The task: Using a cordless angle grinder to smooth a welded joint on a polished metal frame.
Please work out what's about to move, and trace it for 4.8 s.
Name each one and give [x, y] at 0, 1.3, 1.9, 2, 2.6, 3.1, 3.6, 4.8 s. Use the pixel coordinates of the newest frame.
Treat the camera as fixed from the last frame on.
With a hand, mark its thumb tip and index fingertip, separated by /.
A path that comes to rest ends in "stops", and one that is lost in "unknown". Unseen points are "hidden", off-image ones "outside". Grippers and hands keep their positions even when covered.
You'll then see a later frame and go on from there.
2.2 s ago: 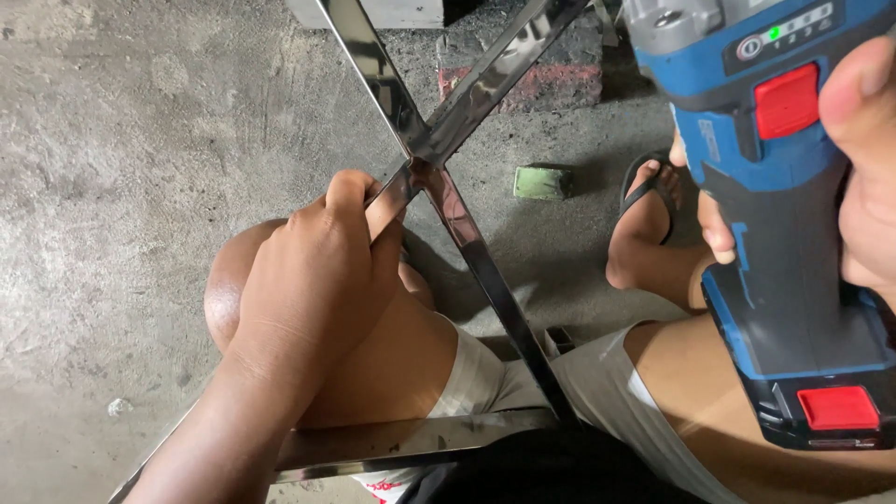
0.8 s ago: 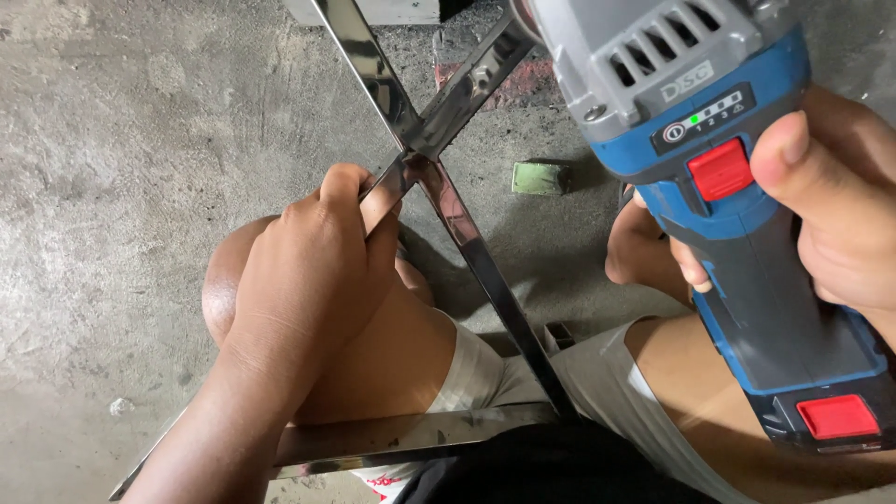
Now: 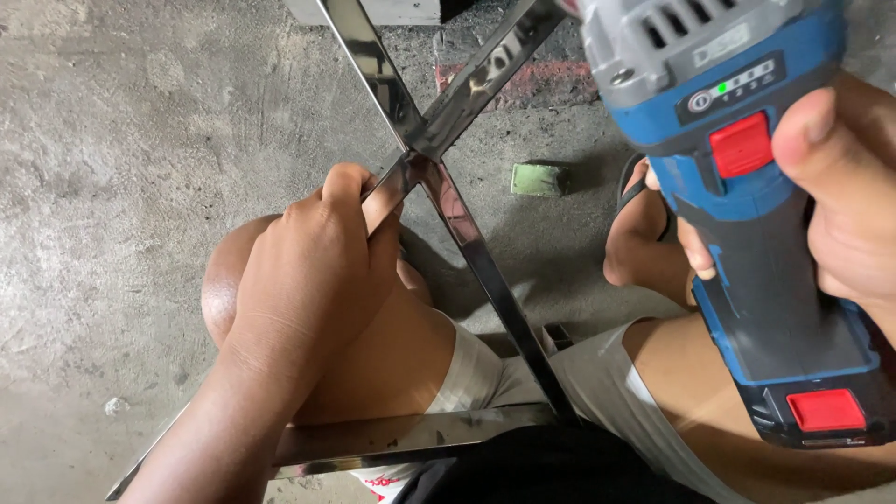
blue cordless angle grinder: [739, 203] [740, 201] [750, 193] [743, 200] [727, 215] [702, 222] [761, 225] [665, 252]
right hand: [796, 118]/[697, 107] [794, 117]/[699, 97] [807, 109]/[708, 94] [798, 121]/[705, 99] [777, 145]/[690, 134] [745, 175]/[663, 146] [866, 162]/[650, 169] [719, 233]/[622, 227]

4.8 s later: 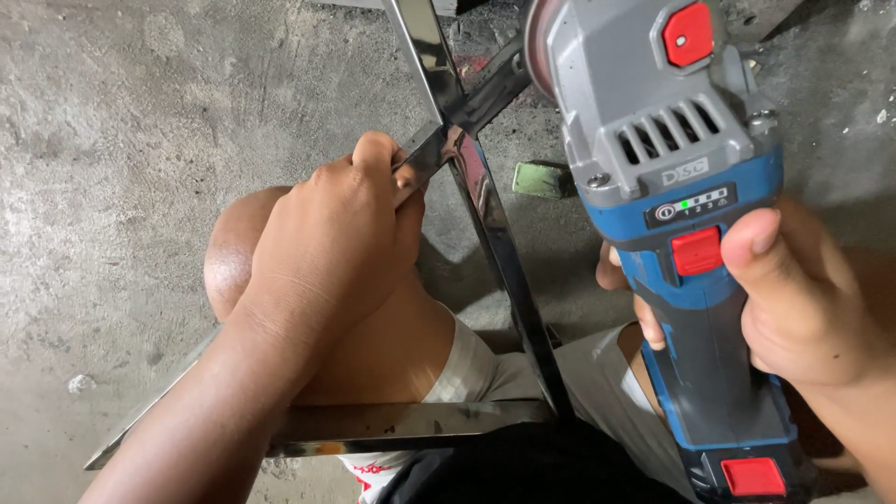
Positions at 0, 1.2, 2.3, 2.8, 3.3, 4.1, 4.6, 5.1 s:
blue cordless angle grinder: [689, 245] [715, 231] [724, 217] [672, 256] [734, 213] [719, 235] [683, 246] [762, 192]
right hand: [750, 227]/[644, 220] [785, 182]/[642, 201] [788, 167]/[661, 167] [714, 245]/[636, 219] [807, 141]/[688, 143] [797, 170]/[647, 193] [735, 224]/[652, 200] [872, 91]/[689, 134]

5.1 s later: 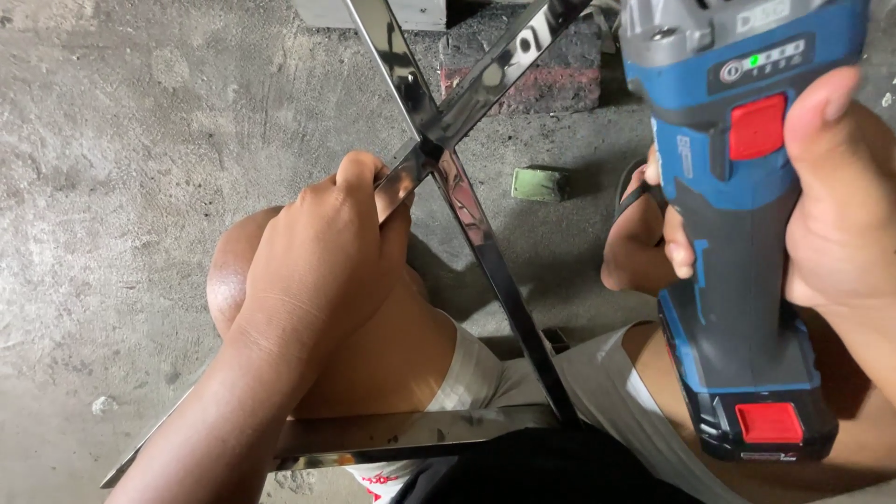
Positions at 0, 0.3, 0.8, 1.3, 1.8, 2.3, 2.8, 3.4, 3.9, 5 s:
blue cordless angle grinder: [739, 189] [759, 151] [738, 184] [803, 122] [769, 139] [750, 169] [752, 151] [769, 154] [748, 182] [767, 127]
right hand: [832, 86]/[668, 135] [871, 41]/[689, 51] [821, 72]/[669, 101] outside/[736, 57] [878, 35]/[704, 49] [838, 55]/[692, 70] [845, 48]/[713, 44] [882, 43]/[695, 69] [840, 74]/[687, 101] [866, 27]/[699, 52]

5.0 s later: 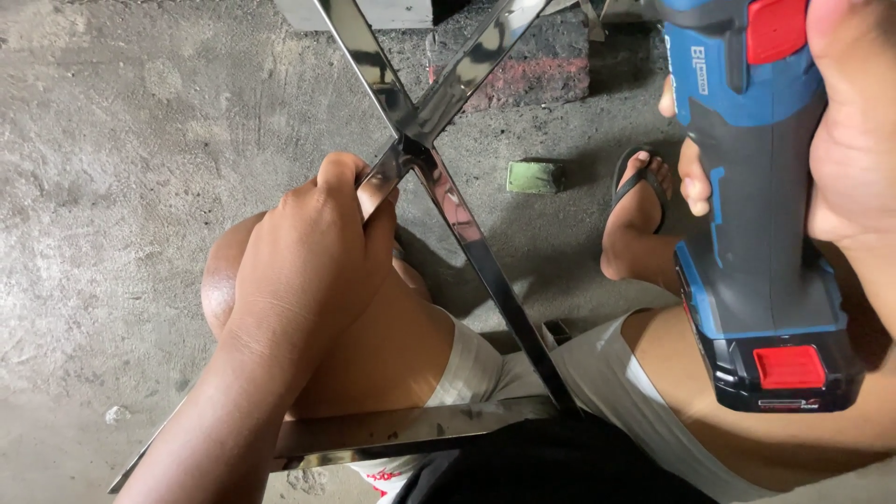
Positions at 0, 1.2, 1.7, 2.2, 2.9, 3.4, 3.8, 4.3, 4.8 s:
blue cordless angle grinder: [753, 112] [741, 148] [743, 157] [711, 194] [761, 110] [743, 163] [750, 171] [731, 195] [726, 201]
right hand: [842, 2]/[682, 39] [822, 31]/[680, 49] [831, 37]/[676, 72] [766, 97]/[667, 133] [863, 5]/[695, 51] [833, 43]/[678, 85] [840, 59]/[694, 87] [810, 92]/[664, 144] [787, 118]/[686, 126]

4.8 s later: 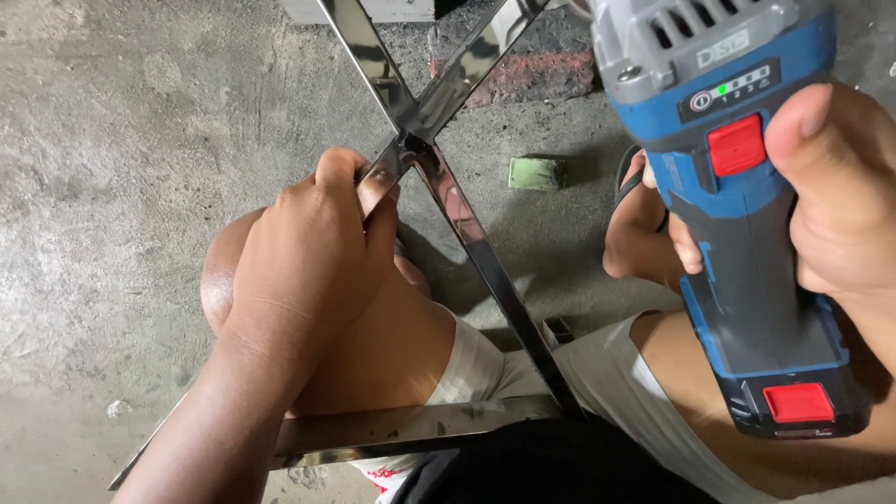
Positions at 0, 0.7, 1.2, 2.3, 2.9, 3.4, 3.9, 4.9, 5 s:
blue cordless angle grinder: [728, 196] [742, 189] [721, 212] [733, 192] [748, 166] [738, 184] [764, 151] [787, 119] [792, 112]
right hand: [791, 111]/[688, 120] [812, 96]/[702, 92] [785, 134]/[660, 153] [802, 101]/[686, 95] [844, 52]/[677, 98] [812, 90]/[690, 81] [869, 49]/[689, 55] [892, 22]/[713, 78] [891, 16]/[719, 65]

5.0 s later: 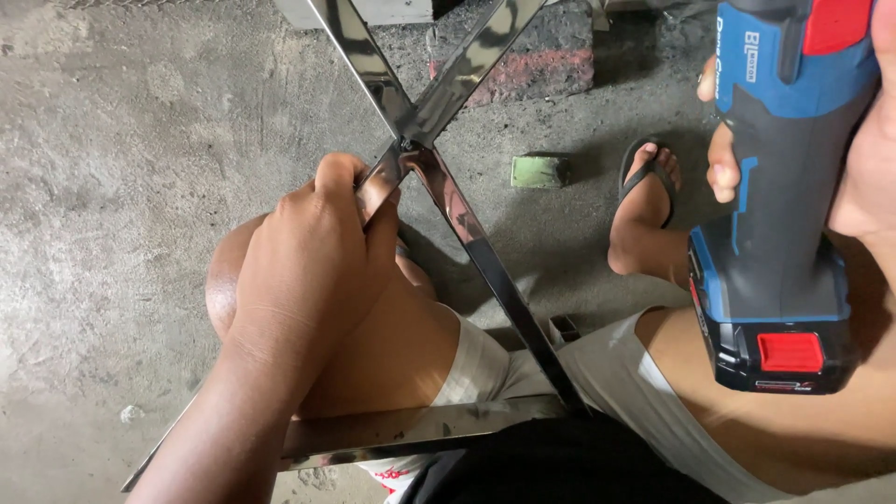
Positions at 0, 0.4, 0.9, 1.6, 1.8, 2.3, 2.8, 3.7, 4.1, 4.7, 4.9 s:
blue cordless angle grinder: [792, 105] [739, 184] [750, 166] [747, 174] [737, 193] [745, 185] [710, 209] [710, 206] [760, 142] [735, 162] [789, 85]
right hand: [891, 6]/[718, 58] [812, 88]/[687, 92] [836, 68]/[715, 51] [824, 80]/[704, 64] [809, 106]/[705, 91] [820, 87]/[685, 93] [767, 132]/[680, 158] [771, 126]/[653, 134] [871, 31]/[691, 40] [819, 62]/[692, 68] outside/[728, 29]

